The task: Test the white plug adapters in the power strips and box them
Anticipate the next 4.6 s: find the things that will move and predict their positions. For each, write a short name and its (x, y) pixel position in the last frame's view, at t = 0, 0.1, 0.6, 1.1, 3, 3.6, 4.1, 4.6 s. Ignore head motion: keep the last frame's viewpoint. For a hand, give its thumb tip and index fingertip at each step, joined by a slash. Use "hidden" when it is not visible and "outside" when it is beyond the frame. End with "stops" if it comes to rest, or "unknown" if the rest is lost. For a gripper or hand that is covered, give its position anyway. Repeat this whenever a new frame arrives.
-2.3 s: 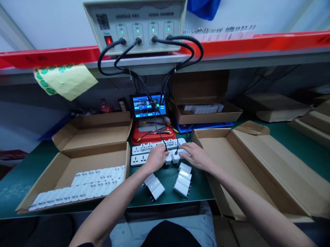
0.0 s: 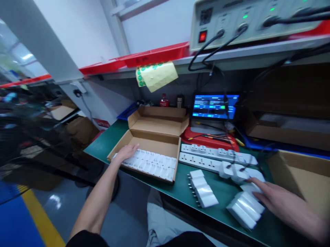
white plug adapter: (209, 201) (209, 201) (205, 190) (192, 173) (218, 161) (194, 163) stops
white plug adapter: (251, 188) (249, 188) (273, 188) (210, 165) (231, 165) (216, 165) (204, 165) (204, 165)
black test cable: (234, 156) (234, 156) (234, 156) (234, 156) hidden (227, 151) (199, 145) (195, 145)
black test cable: (250, 160) (250, 160) (250, 160) (250, 160) hidden (244, 157) (228, 154) (211, 149)
left hand: (138, 146)/(136, 152) (141, 145)/(138, 148) (208, 205)/(221, 203) (193, 172)/(191, 163) (224, 163)/(223, 162) (225, 166)/(228, 168) (200, 154)/(198, 159) (194, 155)/(194, 160)
right hand: (252, 191)/(245, 184) (254, 193)/(245, 183) (274, 195)/(261, 171) (213, 170)/(208, 158) (236, 170)/(236, 169) (238, 170)/(238, 172) (218, 165)/(218, 168) (205, 161)/(205, 163)

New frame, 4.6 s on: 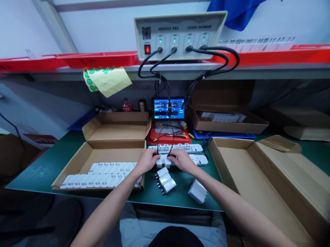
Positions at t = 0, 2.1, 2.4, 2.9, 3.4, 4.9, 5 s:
white plug adapter: hidden (134, 150) (139, 157) (138, 160) stops
white plug adapter: (170, 185) (170, 185) (170, 185) (169, 184) (179, 188) hidden hidden
white plug adapter: (200, 186) (200, 186) (199, 185) (200, 160) (194, 160) (184, 161) (183, 162)
left hand: (159, 156)/(159, 160) (137, 151)/(136, 149) (144, 149)/(144, 156) (164, 176)/(164, 167) (178, 187)/(178, 183) (168, 158)/(167, 154) (160, 155)/(159, 153)
right hand: (169, 159)/(169, 161) (199, 184)/(191, 174) (198, 183)/(195, 181) (203, 163)/(197, 153) (192, 165)/(190, 155) (187, 164)/(183, 155) (179, 163)/(177, 157)

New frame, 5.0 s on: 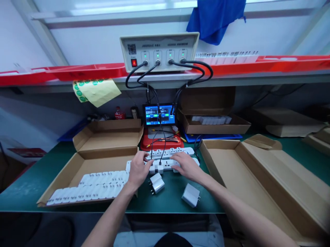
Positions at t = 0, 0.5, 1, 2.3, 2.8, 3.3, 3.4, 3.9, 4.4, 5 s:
white plug adapter: (152, 169) (152, 169) hidden hidden (151, 166) (156, 166) (148, 165) (118, 169) stops
white plug adapter: (160, 169) (160, 169) hidden hidden (158, 166) (163, 165) (153, 166) (119, 165) stops
white plug adapter: (176, 167) (180, 166) (184, 166) stops
white plug adapter: (159, 185) (159, 185) (159, 185) (159, 185) (159, 185) (159, 185) (159, 185) (159, 185) (160, 182) (153, 176)
white plug adapter: (192, 191) (192, 191) (192, 191) (192, 191) (192, 191) (192, 191) (192, 191) (192, 191) (191, 191) (172, 168)
black test cable: (152, 152) (151, 153) (167, 150) (175, 152) stops
black test cable: (162, 154) (164, 152) (189, 150) (187, 153) stops
left hand: (152, 161)/(151, 159) (151, 165)/(152, 167) (170, 160)/(169, 166) (171, 166)/(170, 158) (152, 172)/(156, 160) (157, 165)/(159, 159) (148, 164)/(150, 158) (127, 160)/(127, 165) (163, 186)/(163, 173) (154, 173)/(156, 166)
right hand: (172, 167)/(169, 161) (161, 163)/(162, 164) (185, 162)/(186, 164) (182, 162)/(185, 164) (162, 172)/(153, 160) (168, 173)/(157, 162) (171, 177)/(162, 163) (192, 189)/(188, 188) (190, 189)/(188, 187) (172, 171)/(167, 162)

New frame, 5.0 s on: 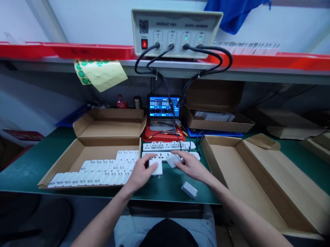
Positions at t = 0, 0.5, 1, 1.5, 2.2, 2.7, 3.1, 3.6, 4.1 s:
white plug adapter: (156, 167) (141, 153) (149, 152) (153, 156) (154, 158) stops
white plug adapter: (174, 161) (163, 157) (161, 155) (162, 159) stops
black test cable: (180, 144) (180, 144) (180, 144) (180, 144) (180, 144) (180, 145) (180, 145) (153, 143) (153, 144)
black test cable: (190, 145) (190, 145) (190, 145) (190, 145) (189, 147) (188, 146) (191, 145) (170, 145) (165, 145)
left hand: (157, 164)/(158, 157) (145, 156)/(142, 144) (153, 156)/(151, 144) (153, 162)/(152, 153) (154, 165)/(153, 157) (177, 157)/(179, 155) (177, 155)/(178, 156) (153, 150)/(151, 156) (153, 153)/(154, 157)
right hand: (174, 163)/(169, 154) (161, 163)/(163, 151) (163, 164)/(161, 150) (189, 160)/(187, 154) (185, 155)/(186, 158) (185, 155)/(184, 156) (187, 150)/(187, 154) (167, 155)/(166, 158) (163, 156)/(163, 158)

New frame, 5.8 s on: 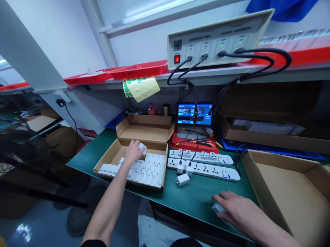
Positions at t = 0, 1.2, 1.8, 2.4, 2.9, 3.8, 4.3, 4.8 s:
white plug adapter: (141, 148) (142, 157) stops
white plug adapter: (183, 179) (198, 170) (211, 169) (209, 171) stops
white plug adapter: (221, 211) (218, 170) (216, 170) (217, 172) (206, 171) (218, 173) stops
black test cable: (183, 154) (183, 154) (183, 154) (183, 154) (182, 151) (197, 154) (206, 155) (209, 156)
black test cable: (195, 154) (195, 154) (195, 154) (195, 154) (195, 154) (228, 160) (225, 158) (225, 159)
left hand: (143, 149)/(142, 147) (199, 172)/(197, 160) (208, 176)/(216, 169) (205, 177)/(214, 167) (184, 158)/(181, 154) (198, 164)/(197, 168) (208, 164)/(208, 167) (210, 169)/(210, 171)
right hand: (221, 214)/(214, 205) (213, 178)/(213, 166) (214, 178)/(211, 164) (216, 180)/(212, 167) (198, 170)/(195, 163) (222, 169)/(225, 175) (219, 170)/(220, 173) (221, 170)/(223, 174)

